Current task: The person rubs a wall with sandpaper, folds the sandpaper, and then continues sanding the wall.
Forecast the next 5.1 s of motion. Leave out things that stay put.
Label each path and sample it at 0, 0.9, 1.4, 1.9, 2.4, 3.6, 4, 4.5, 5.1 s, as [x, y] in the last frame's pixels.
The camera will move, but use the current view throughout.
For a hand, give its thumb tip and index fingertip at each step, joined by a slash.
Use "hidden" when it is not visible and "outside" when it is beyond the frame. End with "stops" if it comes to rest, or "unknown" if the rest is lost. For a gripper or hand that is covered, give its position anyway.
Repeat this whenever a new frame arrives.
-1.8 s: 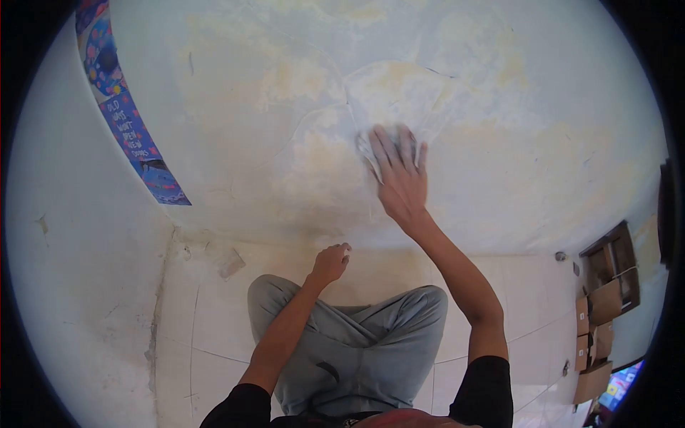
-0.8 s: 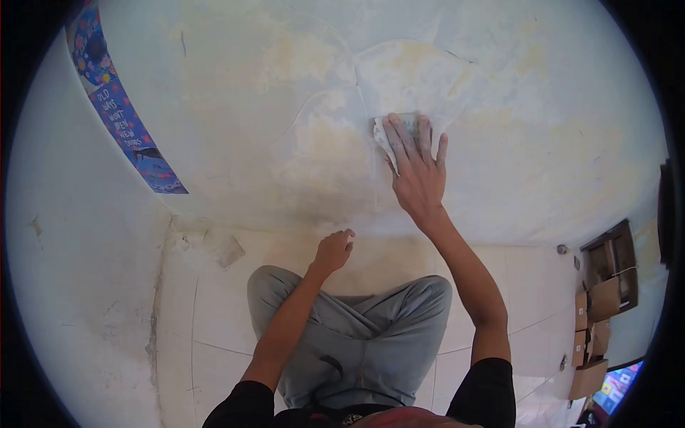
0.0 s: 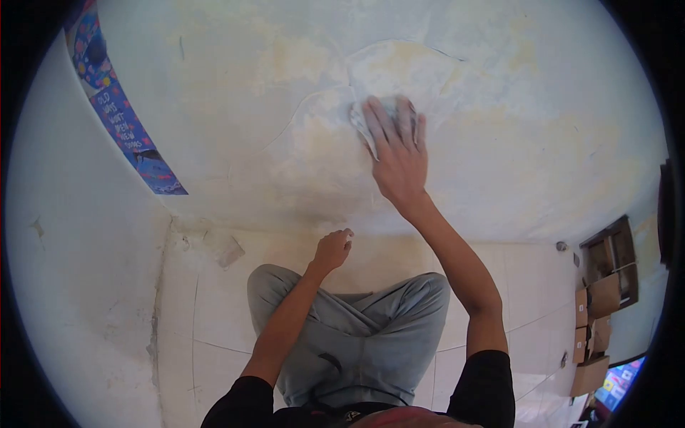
dusty sandpaper sheet: [383, 123] [392, 131] [388, 123] [381, 113] [380, 108] [384, 118] [372, 111] [387, 118] [372, 125]
right hand: [384, 142]/[375, 106] [388, 144]/[380, 111] [373, 136]/[373, 101] [366, 129]/[370, 93] [366, 125]/[367, 89] [382, 138]/[370, 101] [375, 131]/[367, 94] [381, 139]/[380, 105] [378, 146]/[362, 109]

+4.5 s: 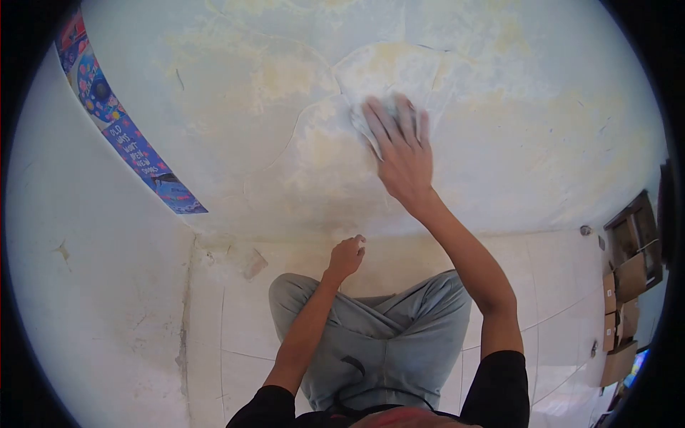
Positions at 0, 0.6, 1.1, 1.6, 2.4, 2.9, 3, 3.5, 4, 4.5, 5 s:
dusty sandpaper sheet: [383, 120] [370, 129] [383, 133] [380, 139] [377, 127] [387, 139] [401, 157] [390, 145] [393, 150] [390, 149] [386, 145]
right hand: [380, 142]/[374, 108] [379, 148]/[357, 114] [383, 151]/[370, 118] [378, 154]/[367, 123] [372, 144]/[366, 111] [384, 155]/[374, 121] [397, 168]/[386, 135] [388, 157]/[375, 124] [389, 160]/[380, 128] [381, 160]/[376, 130] [385, 160]/[373, 127]

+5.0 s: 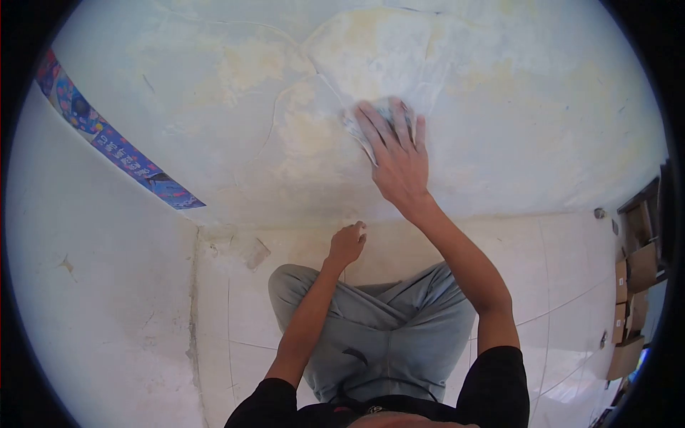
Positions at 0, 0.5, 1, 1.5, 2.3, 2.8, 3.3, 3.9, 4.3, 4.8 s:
dusty sandpaper sheet: [378, 126] [373, 124] [393, 241] [387, 231] [394, 242] [340, 207] [330, 147] [321, 127] [325, 134] [319, 113]
left hand: [365, 232]/[364, 223] [364, 233]/[363, 225] [378, 230]/[373, 217] [389, 239]/[387, 223] [386, 257]/[394, 234] [346, 223]/[345, 200] [334, 159]/[333, 128] [336, 137]/[326, 105] [338, 153]/[331, 117] [335, 134]/[327, 94]
right hand: [378, 143]/[360, 107] [378, 145]/[360, 107] [407, 224]/[400, 224] [401, 226]/[396, 223] [399, 235]/[396, 244] [407, 226]/[396, 229] [397, 232]/[398, 222] [393, 236]/[400, 221] [391, 239]/[399, 222] [388, 239]/[401, 219]

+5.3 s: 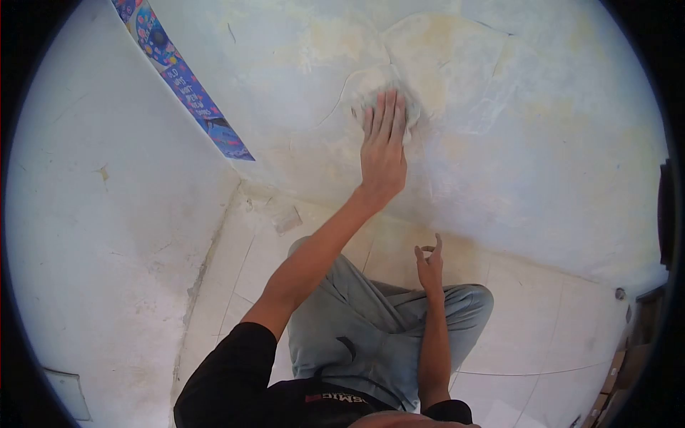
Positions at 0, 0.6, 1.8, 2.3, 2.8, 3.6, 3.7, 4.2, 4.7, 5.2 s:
dusty sandpaper sheet: [386, 105] [387, 109] [381, 116] [381, 109] [382, 108] [384, 126] [384, 120] [383, 109] [378, 102] [382, 124]

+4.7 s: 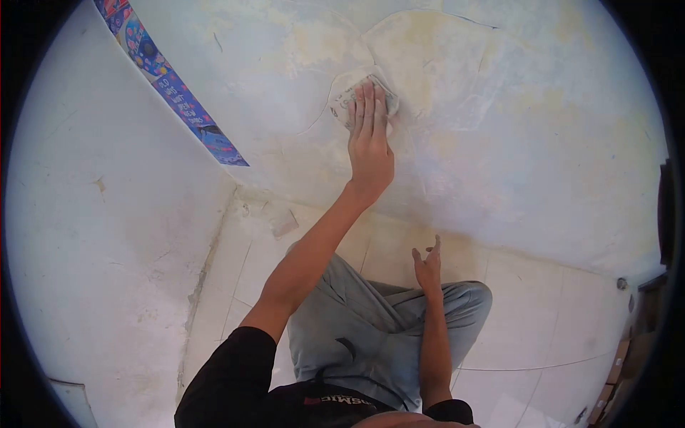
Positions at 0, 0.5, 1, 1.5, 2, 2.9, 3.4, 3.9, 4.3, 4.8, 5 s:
dusty sandpaper sheet: [365, 104] [370, 125] [363, 105] [377, 128] [374, 123] [373, 95] [387, 127] [383, 130] [382, 127] [382, 133] [379, 111]
left hand: [379, 131]/[376, 92] [379, 143]/[379, 103] [378, 128]/[378, 95] [383, 145]/[392, 108] [382, 142]/[388, 102] [389, 131]/[390, 86] [397, 147]/[399, 109] [394, 143]/[393, 106] [395, 142]/[392, 105] [391, 154]/[394, 115] [393, 134]/[393, 96]

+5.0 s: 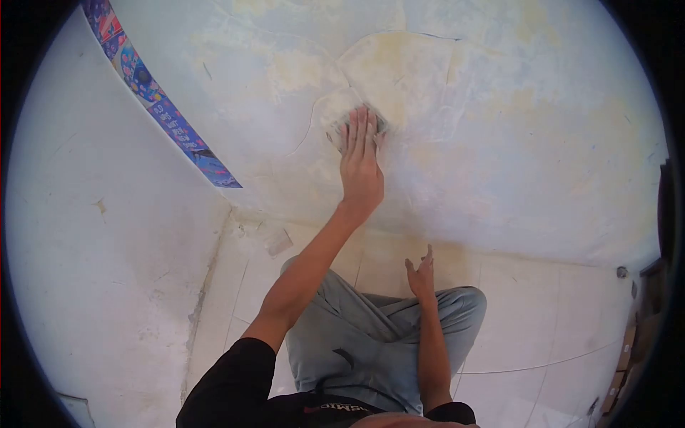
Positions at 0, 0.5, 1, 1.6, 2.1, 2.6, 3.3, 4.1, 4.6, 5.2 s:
dusty sandpaper sheet: [358, 129] [357, 139] [349, 119] [352, 143] [345, 112] [356, 146] [352, 140] [351, 123] [354, 140] [358, 144]
left hand: [372, 150]/[370, 114] [369, 149]/[364, 116] [360, 136]/[355, 101] [363, 150]/[364, 116] [364, 142]/[363, 101] [365, 162]/[367, 122] [368, 154]/[365, 118] [365, 150]/[363, 110] [368, 151]/[368, 115] [368, 160]/[369, 121]
right hand: [407, 258]/[431, 242] [406, 258]/[431, 241] [406, 260]/[429, 243] [404, 259]/[428, 241] [405, 261]/[428, 243] [406, 259]/[430, 242] [406, 259]/[430, 242] [405, 261]/[428, 244] [405, 262]/[419, 248] [403, 260]/[413, 246]

